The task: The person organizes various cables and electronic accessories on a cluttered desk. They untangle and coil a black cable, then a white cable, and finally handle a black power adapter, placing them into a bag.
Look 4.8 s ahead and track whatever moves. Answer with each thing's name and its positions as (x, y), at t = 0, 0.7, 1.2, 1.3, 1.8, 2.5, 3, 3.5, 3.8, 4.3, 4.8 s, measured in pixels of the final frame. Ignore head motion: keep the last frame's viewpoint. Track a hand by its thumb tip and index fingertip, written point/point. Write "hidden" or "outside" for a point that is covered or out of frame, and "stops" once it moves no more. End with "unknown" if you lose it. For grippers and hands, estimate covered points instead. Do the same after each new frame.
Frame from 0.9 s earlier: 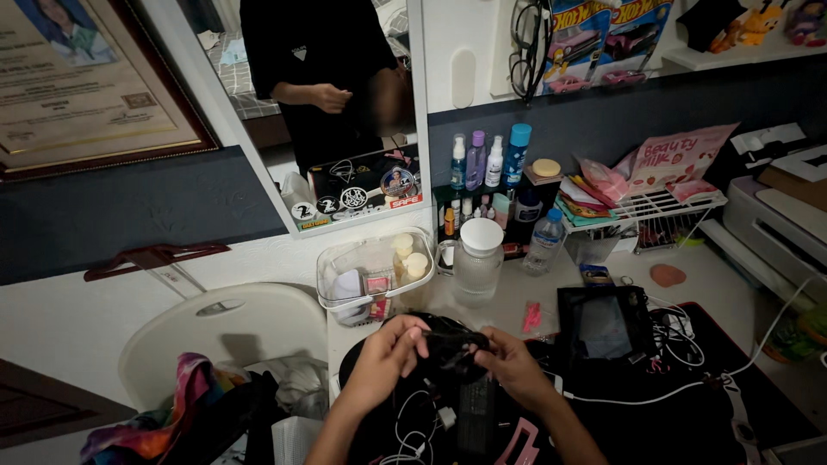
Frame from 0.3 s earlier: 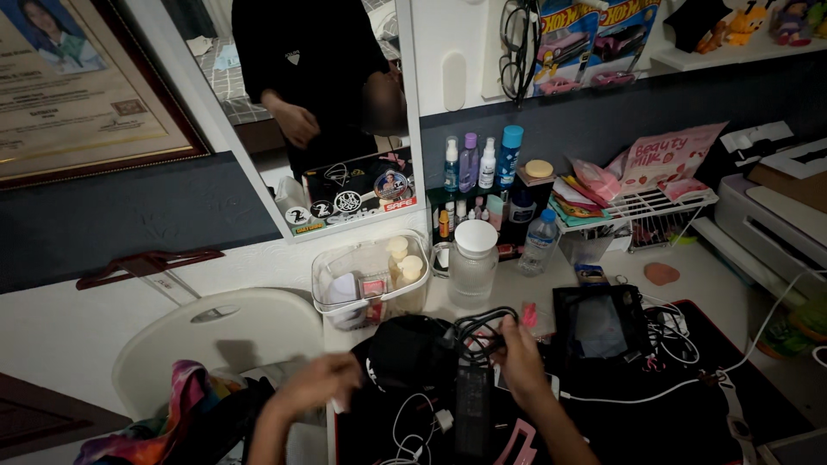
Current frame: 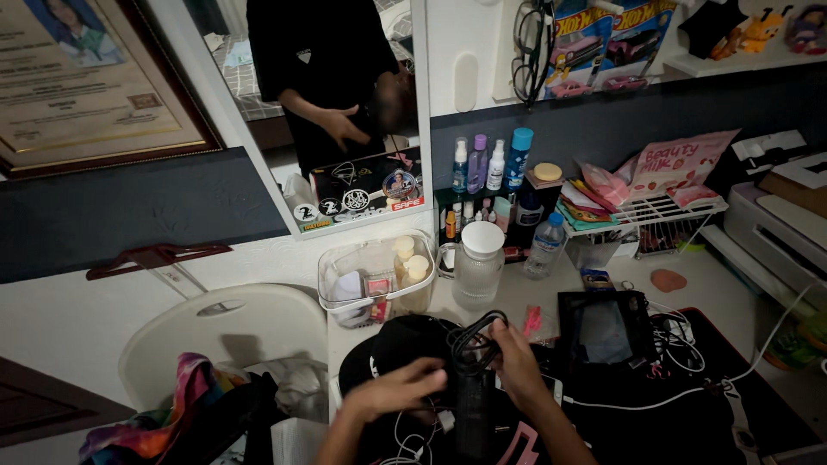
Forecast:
black power adapter cable: (476, 342) (489, 351) (486, 353) (478, 353) (474, 349) (470, 355) (471, 354) (464, 349) (470, 358) (478, 359) (486, 359)
left hand: (441, 370)/(437, 365) (448, 365)/(448, 354) (463, 372)/(467, 368) (445, 354)/(447, 349) (450, 332)/(451, 328) (454, 329)/(437, 318) (460, 376)/(445, 332) (452, 355)/(445, 321) (464, 360)/(462, 337) (485, 396)/(465, 348) (487, 367)/(473, 366)
right hand: (501, 322)/(486, 333) (518, 326)/(499, 334) (510, 330)/(492, 338) (508, 337)/(492, 346) (490, 345)/(476, 353) (492, 337)/(474, 337) (485, 341)/(487, 319) (481, 361)/(472, 319) (466, 399)/(468, 331) (476, 391)/(469, 352) (482, 390)/(497, 382)

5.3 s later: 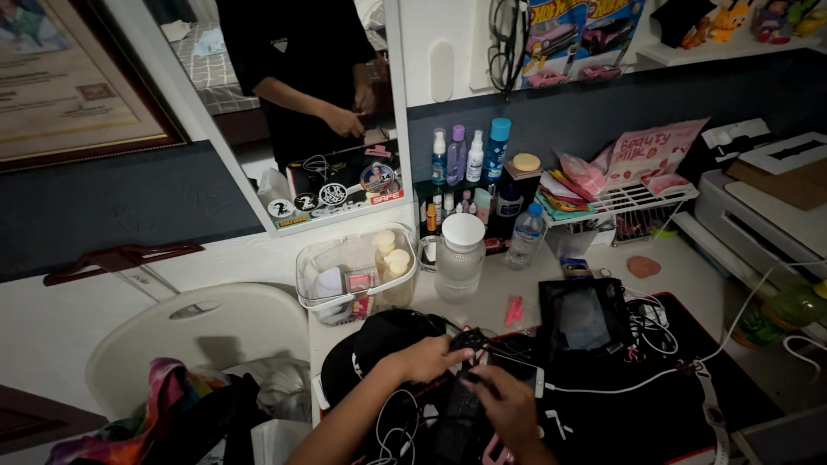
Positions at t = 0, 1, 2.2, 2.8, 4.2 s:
left hand: (471, 353)/(448, 355) (466, 333)/(448, 335) (472, 349)/(462, 342) (477, 367)/(460, 358) (472, 333)/(467, 354)
right hand: (471, 384)/(474, 370) (472, 397)/(466, 394) (479, 370)/(470, 346) (464, 329)/(462, 333) (481, 385)/(478, 375)

